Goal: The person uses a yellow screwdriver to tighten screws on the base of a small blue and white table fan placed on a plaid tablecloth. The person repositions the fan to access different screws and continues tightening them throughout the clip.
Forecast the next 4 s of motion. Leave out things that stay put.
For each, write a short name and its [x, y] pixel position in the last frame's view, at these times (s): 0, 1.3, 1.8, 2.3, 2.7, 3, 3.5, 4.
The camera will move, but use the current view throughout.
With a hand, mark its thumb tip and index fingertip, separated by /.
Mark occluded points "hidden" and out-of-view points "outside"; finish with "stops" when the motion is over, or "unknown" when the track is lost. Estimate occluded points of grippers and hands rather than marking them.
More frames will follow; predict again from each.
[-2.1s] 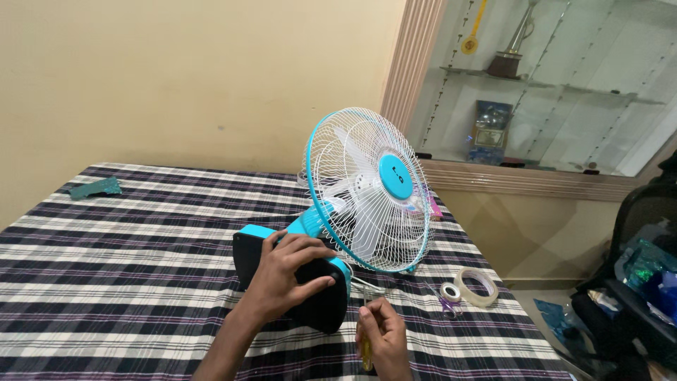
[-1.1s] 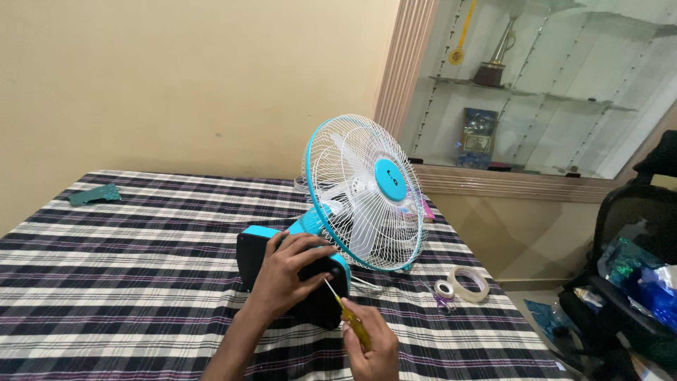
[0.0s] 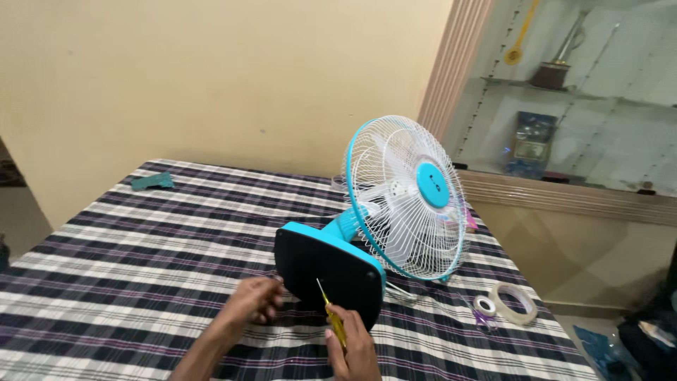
yellow screwdriver: [334, 317] [254, 299] [254, 298] [261, 298] [263, 292] stops
left hand: [277, 281]/[282, 295] [262, 297]/[260, 294] [261, 298]/[257, 295] [265, 295]/[268, 285] stops
right hand: [330, 331]/[329, 311] [393, 284]/[405, 264] [344, 304]/[362, 283] [348, 302]/[366, 284] stops

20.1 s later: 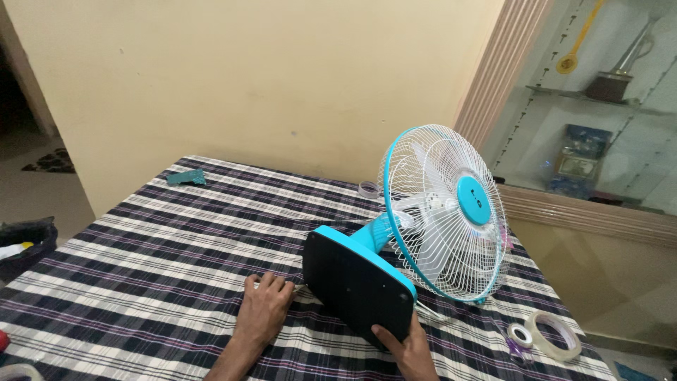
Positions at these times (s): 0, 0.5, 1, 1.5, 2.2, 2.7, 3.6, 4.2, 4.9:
yellow screwdriver: [292, 290] [292, 289] [295, 287] [289, 287] [288, 291] [338, 341] [337, 338] [305, 333] [307, 314]
left hand: [291, 293]/[287, 292] [293, 292]/[294, 293] [293, 295]/[293, 292] [290, 293]/[288, 290] [289, 263]/[285, 273] [333, 315]/[320, 314] [296, 269]/[295, 246] [310, 274]/[316, 277] [315, 267]/[321, 272]
right hand: [375, 325]/[391, 300] [375, 325]/[389, 302] [374, 325]/[389, 301] [374, 328]/[391, 300] [397, 324]/[427, 306] [340, 352]/[348, 335] [343, 347]/[336, 333] [311, 314]/[299, 315] [306, 314]/[299, 317]

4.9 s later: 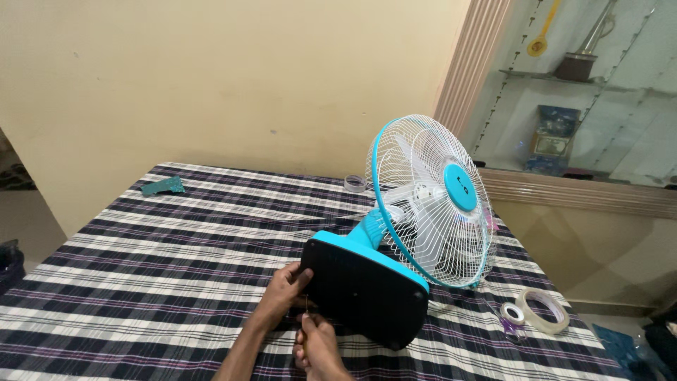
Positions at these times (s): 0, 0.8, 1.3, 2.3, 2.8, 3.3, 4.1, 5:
yellow screwdriver: [307, 316] [308, 316] [308, 317] [307, 316] [305, 323] [309, 321] [307, 316] [314, 329]
right hand: [306, 316]/[299, 320] [306, 318]/[297, 322] [306, 318]/[297, 323] [305, 316]/[299, 321] [308, 313]/[300, 322] [302, 320]/[306, 322] [308, 314]/[301, 321] [307, 324]/[314, 318]

